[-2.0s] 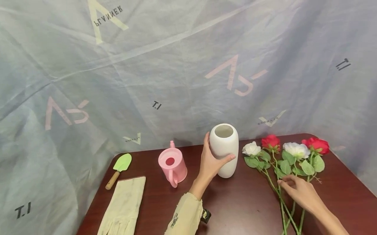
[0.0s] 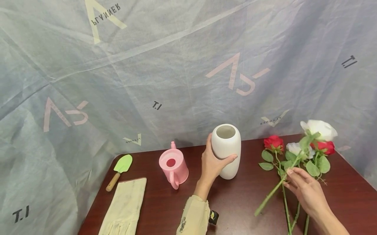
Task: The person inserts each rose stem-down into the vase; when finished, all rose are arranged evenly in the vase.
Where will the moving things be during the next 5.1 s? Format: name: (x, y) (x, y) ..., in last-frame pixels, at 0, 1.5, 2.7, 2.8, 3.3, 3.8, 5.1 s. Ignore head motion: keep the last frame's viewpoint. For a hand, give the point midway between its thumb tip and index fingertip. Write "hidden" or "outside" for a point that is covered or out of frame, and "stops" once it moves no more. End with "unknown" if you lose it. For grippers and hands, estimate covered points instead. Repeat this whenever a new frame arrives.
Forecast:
cream white rose: (300, 155) (317, 125) (262, 96) (251, 99) (242, 101) (210, 117) (220, 122)
right hand: (292, 172) (295, 125) (245, 114) (239, 117) (235, 123) (221, 127) (289, 189)

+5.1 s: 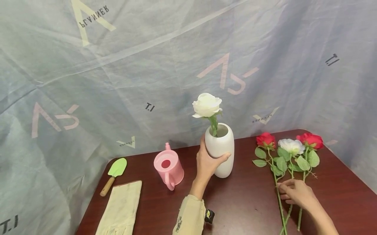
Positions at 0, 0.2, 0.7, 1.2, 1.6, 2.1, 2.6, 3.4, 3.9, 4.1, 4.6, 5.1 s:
red rose: (272, 161) (272, 161) (273, 159) (280, 154) (286, 157) (288, 155) (285, 138) (280, 106) (266, 98) (256, 96) (239, 102) (226, 116)
right hand: (282, 185) (276, 185) (275, 180) (278, 177) (279, 174) (280, 169) unknown

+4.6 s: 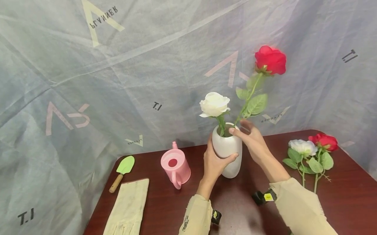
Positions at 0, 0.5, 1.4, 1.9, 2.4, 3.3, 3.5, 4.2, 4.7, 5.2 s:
red rose: (247, 101) (235, 115) stops
bluish white rose: (302, 163) (302, 163) (302, 163) (302, 163) (301, 164) (300, 166) (301, 164) (323, 160) (336, 160) (337, 147)
right hand: (238, 123) (239, 123) (305, 166) (311, 184) unknown

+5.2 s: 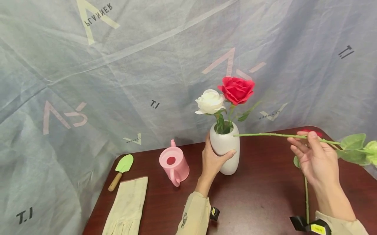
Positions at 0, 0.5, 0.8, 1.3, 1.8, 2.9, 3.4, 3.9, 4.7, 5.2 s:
bluish white rose: (329, 142) (311, 125) (296, 123) (273, 115) (251, 106) (241, 109) (242, 108) (237, 113) (233, 114) (233, 114)
right hand: (306, 135) (273, 122) (260, 121) (241, 120) (232, 123) (234, 125) (238, 120) (236, 124) (279, 139) (315, 177)

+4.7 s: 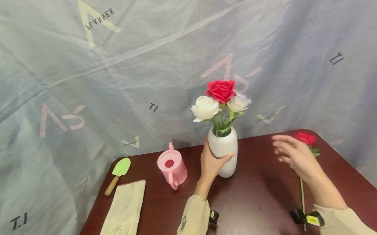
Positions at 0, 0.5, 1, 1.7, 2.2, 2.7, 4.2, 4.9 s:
red rose: (306, 145) (306, 145) (305, 158) (333, 150) (325, 121) (305, 104) (280, 97) (257, 103)
right hand: (276, 141) (310, 178) (303, 179) (303, 159) (294, 125) (273, 115) (247, 120) (235, 128)

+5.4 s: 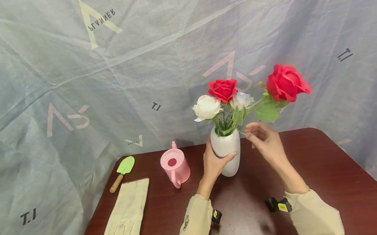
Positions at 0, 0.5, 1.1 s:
right hand: (248, 130) (253, 115) unknown

